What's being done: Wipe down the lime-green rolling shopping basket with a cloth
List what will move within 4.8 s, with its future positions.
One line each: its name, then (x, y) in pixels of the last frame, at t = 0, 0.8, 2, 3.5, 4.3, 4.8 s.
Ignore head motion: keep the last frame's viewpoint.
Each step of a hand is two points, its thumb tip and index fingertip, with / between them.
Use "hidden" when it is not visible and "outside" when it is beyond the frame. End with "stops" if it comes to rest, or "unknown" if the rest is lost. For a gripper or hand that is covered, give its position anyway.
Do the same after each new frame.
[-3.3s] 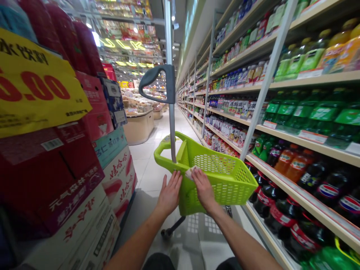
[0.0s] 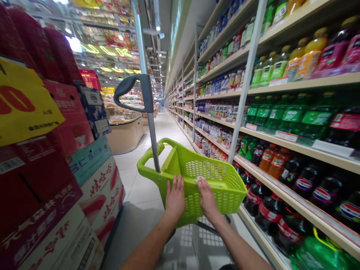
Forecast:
lime-green rolling shopping basket: (192, 180) (195, 183) (201, 180) (197, 190) (174, 205) (173, 209)
small white cloth: (199, 180) (169, 173) (169, 161) (179, 177) (199, 194) (199, 192)
left hand: (183, 197)/(184, 179) (155, 183)/(158, 170) (161, 180)/(165, 168) (167, 198)/(170, 186) (176, 208)/(172, 185) (168, 211)/(170, 184)
right hand: (206, 194)/(198, 181) (176, 188)/(169, 175) (180, 175)/(170, 168) (184, 189)/(173, 183) (206, 207)/(191, 192) (203, 202)/(189, 193)

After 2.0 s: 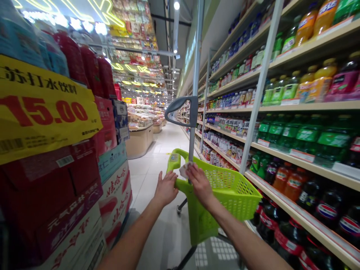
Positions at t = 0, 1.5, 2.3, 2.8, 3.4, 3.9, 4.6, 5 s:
lime-green rolling shopping basket: (214, 192) (211, 201) (189, 213) (189, 217) (189, 223) (184, 233) (188, 228) (192, 227)
small white cloth: (185, 170) (194, 186) (214, 204) (214, 203) (190, 195) (195, 194) (181, 212) (190, 213)
left hand: (176, 187)/(180, 177) (183, 206)/(186, 194) (191, 216)/(187, 193) (184, 217)/(186, 192) (176, 222)/(184, 198) (199, 214)/(202, 192) (175, 216)/(182, 203) (185, 219)/(189, 208)
right hand: (195, 185)/(186, 177) (198, 199)/(189, 191) (222, 219)/(206, 202) (218, 213)/(204, 203) (203, 212)/(190, 199) (195, 196)/(194, 180) (209, 214)/(207, 199) (209, 217)/(206, 202)

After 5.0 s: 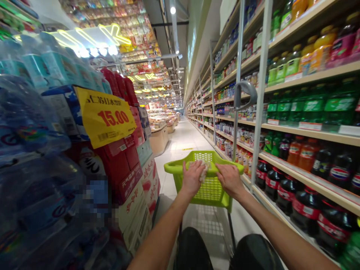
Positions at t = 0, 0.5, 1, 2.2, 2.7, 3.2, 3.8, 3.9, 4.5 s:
small white cloth: (203, 170) (192, 170) (203, 171) (197, 169) (203, 168) (206, 170) (198, 171) (187, 170) (175, 169)
left hand: (200, 173)/(203, 168) (190, 171)/(193, 165) (201, 170)/(203, 165) (200, 170)/(202, 165) (202, 167)/(204, 163) (203, 170)/(206, 165) (193, 172)/(197, 165) (186, 170)/(190, 164) (180, 170)/(182, 164)
right hand: (217, 172)/(215, 165) (220, 172)/(217, 165) (222, 172)/(218, 164) (224, 174)/(221, 161) (224, 174)/(222, 162) (226, 174)/(223, 162) stops

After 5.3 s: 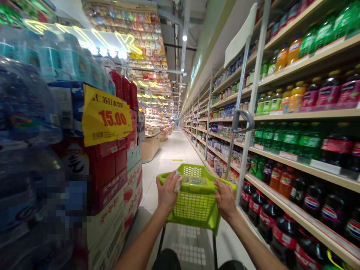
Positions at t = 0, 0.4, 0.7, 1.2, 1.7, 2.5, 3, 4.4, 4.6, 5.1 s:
small white cloth: (177, 182) (194, 185) (194, 186) (202, 184) (198, 184) (227, 174) (224, 177) (214, 175) stops
left hand: (179, 183)/(183, 177) (192, 185)/(195, 179) (192, 185)/(196, 179) (197, 186)/(200, 174) (192, 197)/(190, 177) (187, 190)/(184, 178) (186, 190)/(184, 177) (187, 185)/(185, 178) (189, 185)/(188, 178) (192, 185)/(189, 178)
right hand: (216, 191)/(215, 179) (216, 191)/(215, 179) (216, 191)/(214, 179) (209, 184)/(209, 171) (203, 186)/(198, 177) (228, 178)/(224, 177) (224, 182)/(219, 177) (216, 181)/(212, 173) stops

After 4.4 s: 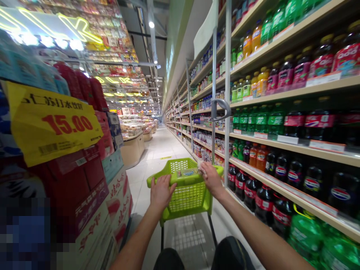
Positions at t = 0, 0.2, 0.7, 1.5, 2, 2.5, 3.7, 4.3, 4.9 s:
small white cloth: (200, 167) (198, 167) (199, 167) (199, 167) (193, 168) (205, 174) (216, 166) (218, 173) (216, 197)
left hand: (175, 183)/(173, 176) (177, 182)/(175, 176) (180, 181)/(176, 175) (182, 182)/(178, 178) (192, 184)/(187, 177) (206, 186)/(197, 181) (192, 197)/(190, 182) (194, 201)/(193, 181) (192, 203)/(191, 183)
right hand: (203, 173)/(198, 165) (201, 174)/(196, 165) (203, 175)/(198, 166) (203, 171)/(198, 163) (199, 172)/(194, 167) (210, 180)/(204, 176) (216, 173)/(210, 170) (225, 184)/(217, 177) (224, 198)/(215, 193)

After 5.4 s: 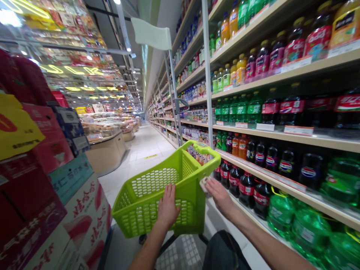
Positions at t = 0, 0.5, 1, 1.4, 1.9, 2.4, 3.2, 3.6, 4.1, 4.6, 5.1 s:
lime-green rolling shopping basket: (166, 194) (165, 192) (165, 191) (165, 191) (162, 190) (161, 193) (165, 189) (166, 188) (170, 186) (173, 181) (172, 180)
small white cloth: (204, 184) (201, 179) (197, 192) (198, 190) (210, 157) (203, 160) (188, 170) (179, 185) (169, 179) (145, 198) (146, 216)
left hand: (176, 208)/(174, 186) (179, 205)/(176, 188) (193, 193)/(191, 192) (195, 193)/(193, 192) (177, 184)/(173, 178) (163, 202)/(157, 185) (169, 201)/(165, 184) (171, 203)/(168, 185) (162, 209)/(159, 190) (134, 224)/(134, 203) (116, 224)/(119, 204)
right hand: (214, 190)/(204, 184) (207, 189)/(201, 181) (202, 191)/(198, 184) (201, 190)/(197, 180) (214, 170)/(207, 159) (204, 176)/(195, 168) (196, 185)/(188, 179) (187, 194)/(178, 190) (178, 195)/(169, 190) (152, 209)/(144, 207) (145, 222)/(138, 221)

